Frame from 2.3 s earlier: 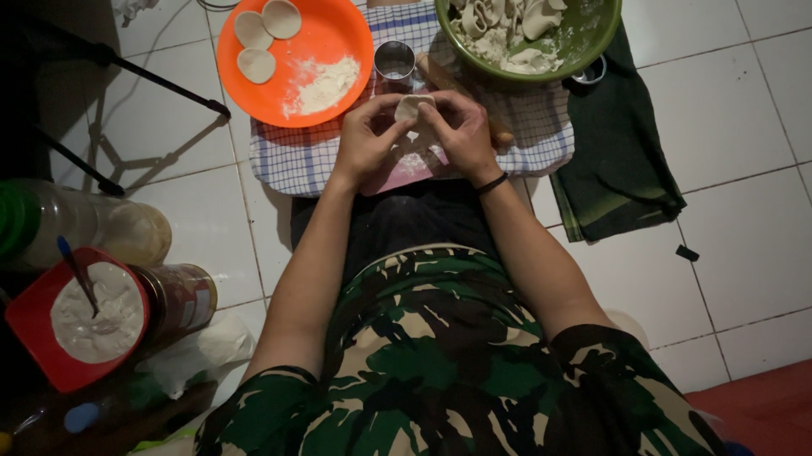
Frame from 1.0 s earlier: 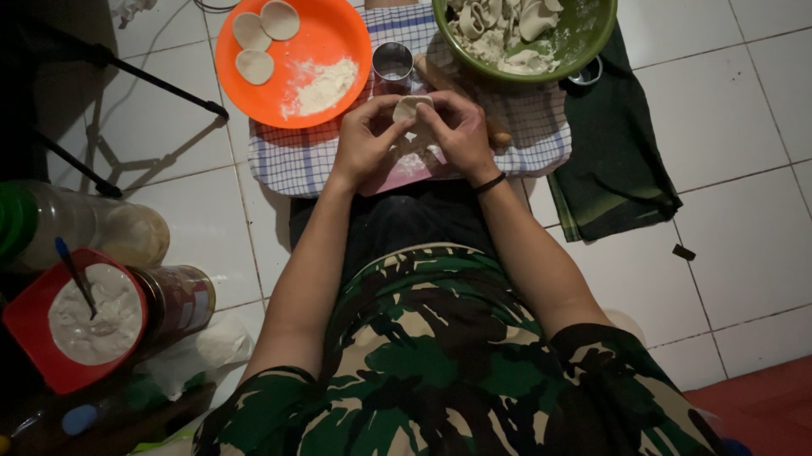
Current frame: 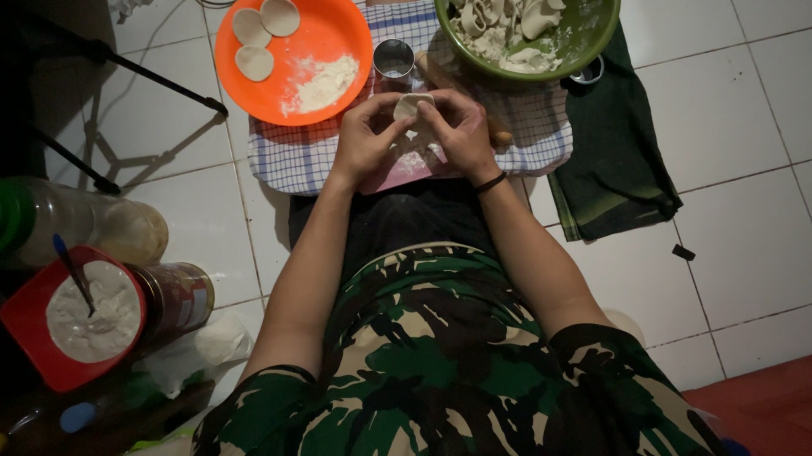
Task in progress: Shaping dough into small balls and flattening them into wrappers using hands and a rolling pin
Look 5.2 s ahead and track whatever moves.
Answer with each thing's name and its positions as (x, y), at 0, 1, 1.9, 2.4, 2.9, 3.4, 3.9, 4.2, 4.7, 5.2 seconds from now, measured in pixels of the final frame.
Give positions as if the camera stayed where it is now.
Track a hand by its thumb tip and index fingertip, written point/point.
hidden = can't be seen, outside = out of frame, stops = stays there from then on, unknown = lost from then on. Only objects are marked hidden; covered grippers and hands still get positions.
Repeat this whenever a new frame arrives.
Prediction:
left hand: (413, 120)/(406, 95) (405, 110)/(401, 100) (412, 116)/(405, 114) (410, 111)/(405, 109) (408, 107)/(403, 107) (407, 108)/(403, 105) (405, 115)/(402, 106) (408, 116)/(403, 99) (407, 117)/(404, 117) (410, 113)/(408, 105)
right hand: (415, 108)/(416, 102) (413, 124)/(412, 116) (408, 113)/(413, 104) (410, 112)/(412, 104) (410, 112)/(412, 104) (409, 112)/(412, 105) (405, 121)/(404, 110) (409, 123)/(409, 118) (409, 119)/(411, 105) (424, 107)/(425, 93)

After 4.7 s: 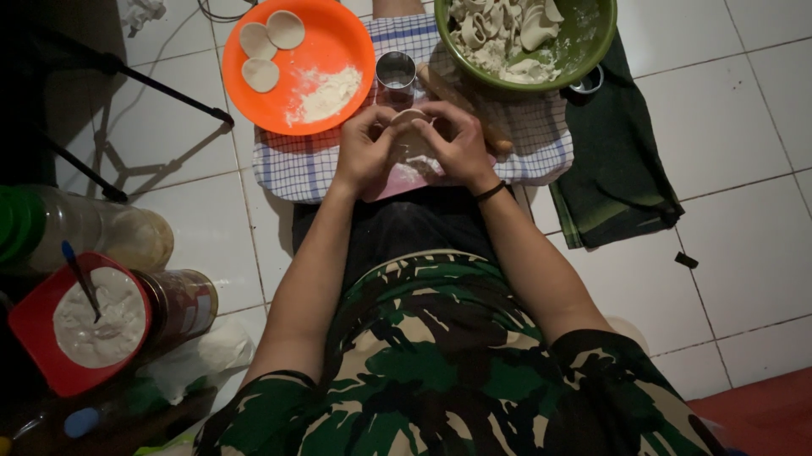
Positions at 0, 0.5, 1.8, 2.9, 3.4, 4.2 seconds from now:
left hand: (407, 122)/(404, 122) (410, 118)/(408, 111) (416, 127)/(412, 111) (408, 119)/(403, 96) (420, 130)/(413, 105) (410, 122)/(408, 114)
right hand: (409, 123)/(411, 110) (424, 112)/(425, 98) (418, 121)/(419, 114) (413, 123)/(415, 114) (416, 125)/(418, 120) (424, 117)/(424, 107)

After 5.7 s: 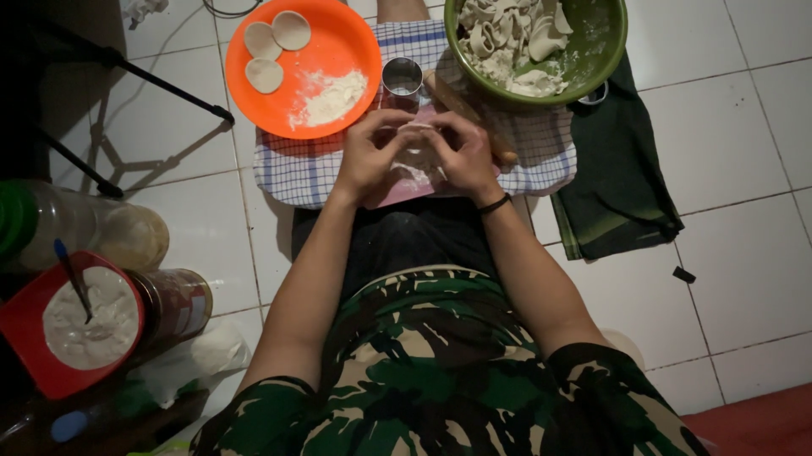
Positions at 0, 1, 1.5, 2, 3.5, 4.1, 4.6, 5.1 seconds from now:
left hand: (419, 135)/(415, 116) (414, 134)/(410, 129) (412, 128)/(410, 122) (417, 136)/(413, 126) (420, 138)/(417, 126) (414, 135)/(410, 135) (423, 144)/(417, 132) (416, 139)/(413, 119)

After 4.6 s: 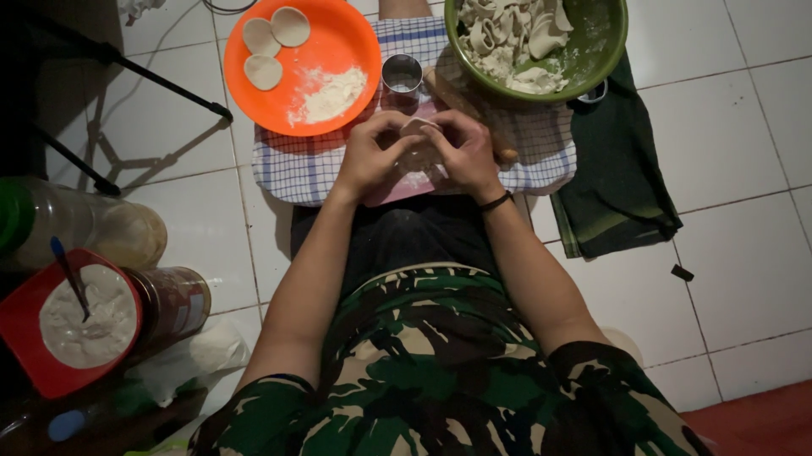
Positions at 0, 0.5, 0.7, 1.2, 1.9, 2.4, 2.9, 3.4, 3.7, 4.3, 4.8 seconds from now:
left hand: (423, 142)/(417, 130) (416, 136)/(412, 117) (417, 133)/(413, 124) (417, 132)/(414, 111) (409, 126)/(407, 119) (411, 120)/(407, 117) (407, 113)/(404, 112) (420, 132)/(413, 120) (411, 128)/(408, 121) (418, 126)/(415, 119) (422, 128)/(419, 119)

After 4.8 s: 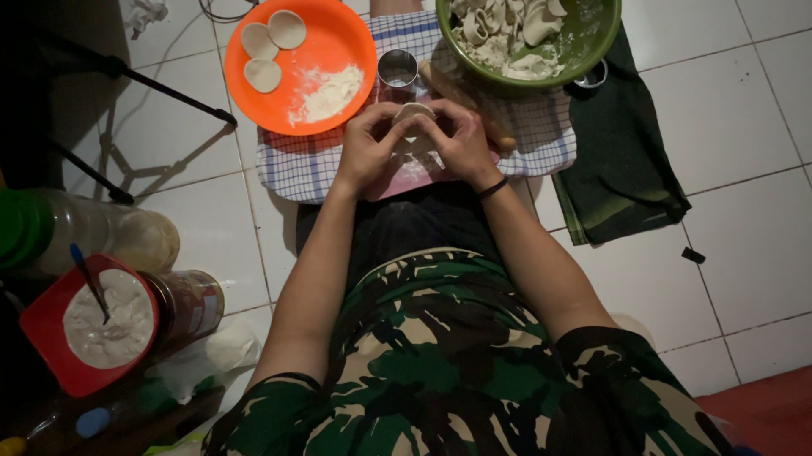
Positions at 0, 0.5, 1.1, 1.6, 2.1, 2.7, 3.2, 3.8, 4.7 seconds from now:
left hand: (417, 124)/(415, 116) (415, 125)/(412, 118) (423, 136)/(413, 116) (409, 123)/(405, 114) (408, 122)/(404, 119) (414, 121)/(411, 113) (408, 120)/(406, 116) (406, 117)/(405, 111) (401, 107)/(402, 106)

